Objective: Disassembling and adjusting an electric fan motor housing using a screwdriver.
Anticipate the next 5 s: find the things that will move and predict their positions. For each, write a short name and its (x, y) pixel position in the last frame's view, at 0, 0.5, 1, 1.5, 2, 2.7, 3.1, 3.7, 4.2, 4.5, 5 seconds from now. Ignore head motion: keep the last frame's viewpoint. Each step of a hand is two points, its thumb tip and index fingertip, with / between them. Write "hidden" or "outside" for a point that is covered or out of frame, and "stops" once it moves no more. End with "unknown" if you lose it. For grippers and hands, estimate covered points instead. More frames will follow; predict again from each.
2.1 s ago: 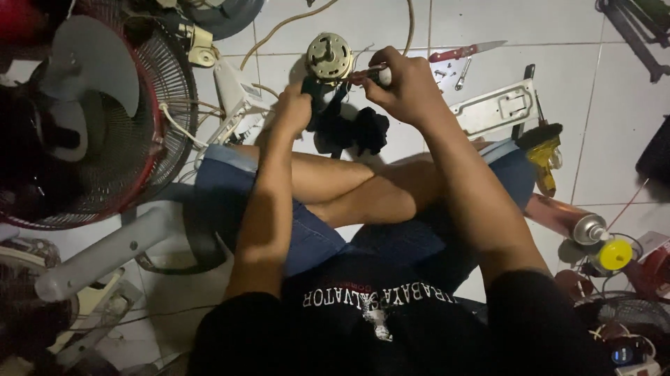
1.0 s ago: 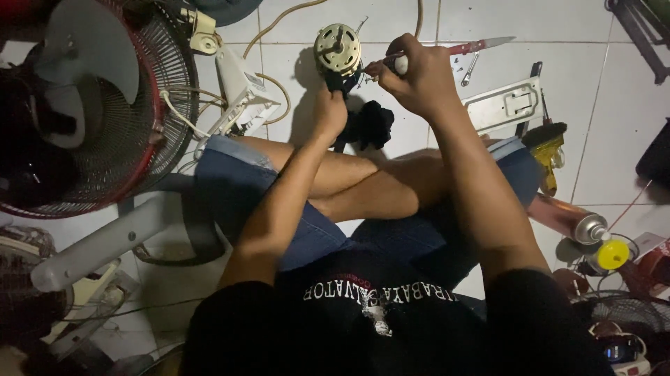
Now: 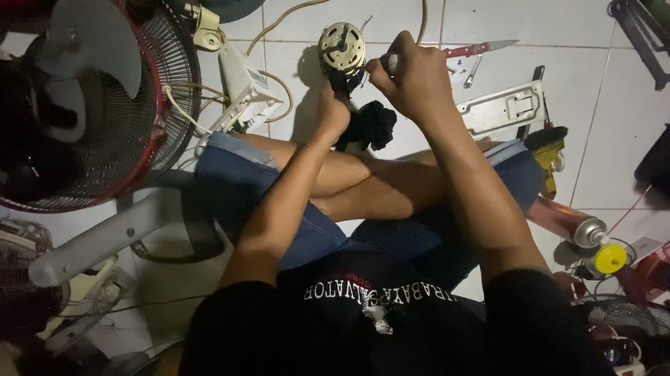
red-handled screwdriver: (380, 64) (381, 62) (380, 62) (381, 61) (377, 61) (364, 59) hidden hidden hidden hidden hidden
black rag: (343, 86) (344, 85) (345, 85) (347, 85) (347, 84) (346, 79) (339, 81) (344, 75) (346, 74) (346, 73) (330, 78)
right hand: (373, 63)/(395, 58) (374, 62)/(394, 55) (374, 63)/(394, 55) (373, 63)/(392, 56) (375, 72)/(378, 46) (366, 64)/(373, 50) (346, 77)/(345, 72) (368, 86)/(342, 80) (343, 81)/(367, 72) (358, 78)/(360, 79) (331, 81)/(341, 54)

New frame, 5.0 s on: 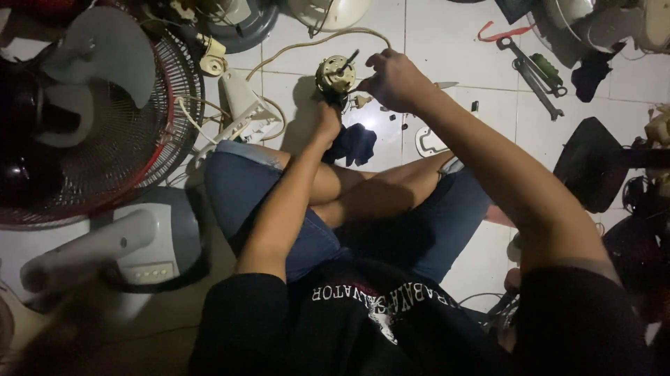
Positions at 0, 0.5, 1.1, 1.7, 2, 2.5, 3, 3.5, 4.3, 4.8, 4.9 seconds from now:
round metal fan motor: (336, 76) (334, 78) (337, 76) (341, 77) (337, 78) (335, 79) (334, 80) (336, 81) (349, 83) (355, 82) (357, 81)
black rag: (332, 99) (332, 101) (333, 98) (336, 99) (333, 100) (333, 102) (332, 104) (333, 105) (334, 126) stops
left hand: (334, 107)/(336, 103) (332, 106)/(333, 100) (332, 113)/(327, 106) (336, 103)/(327, 94) (336, 111)/(335, 122) (335, 110)/(333, 116) (332, 110)/(330, 110) (332, 109)/(330, 103) (321, 99)/(328, 83) (325, 90)/(316, 72) (325, 86)/(319, 67)
right hand: (362, 85)/(371, 65) (359, 85)/(369, 79) (365, 85)/(378, 83) (370, 87)/(375, 83) (362, 89)/(364, 76) (368, 88)/(369, 65) (363, 80)/(367, 66) (362, 90)/(370, 79) (405, 83)/(397, 86) (379, 98)/(380, 86) (378, 96)/(379, 85)

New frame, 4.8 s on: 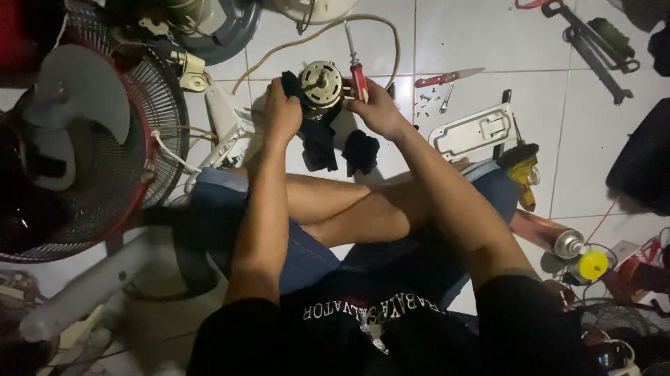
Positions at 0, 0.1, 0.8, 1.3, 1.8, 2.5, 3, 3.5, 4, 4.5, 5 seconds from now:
red-handled screwdriver: (356, 69) (360, 67) (341, 64) (340, 57) (341, 56) (335, 66) (337, 63) (365, 64) (349, 116) (332, 111) (324, 114)
black rag: (314, 129) (315, 128) (315, 126) (327, 147) (331, 153) stops
left hand: (290, 97)/(282, 78) (289, 93)/(284, 72) (289, 104)/(294, 83) (308, 146)/(303, 139) (322, 108)/(306, 103) (309, 107)/(308, 102) (306, 103)/(314, 103) (310, 99)/(308, 96) (308, 99)/(307, 102) (302, 98)/(305, 108) (304, 99)/(314, 105)
right hand: (345, 103)/(347, 88) (343, 101)/(348, 86) (337, 109)/(345, 58) (333, 99)/(341, 60) (331, 101)/(343, 65) (334, 108)/(338, 69) (328, 109)/(343, 70) (380, 89)/(383, 84) (344, 119)/(364, 112) (331, 110)/(345, 105) (332, 113)/(338, 103)

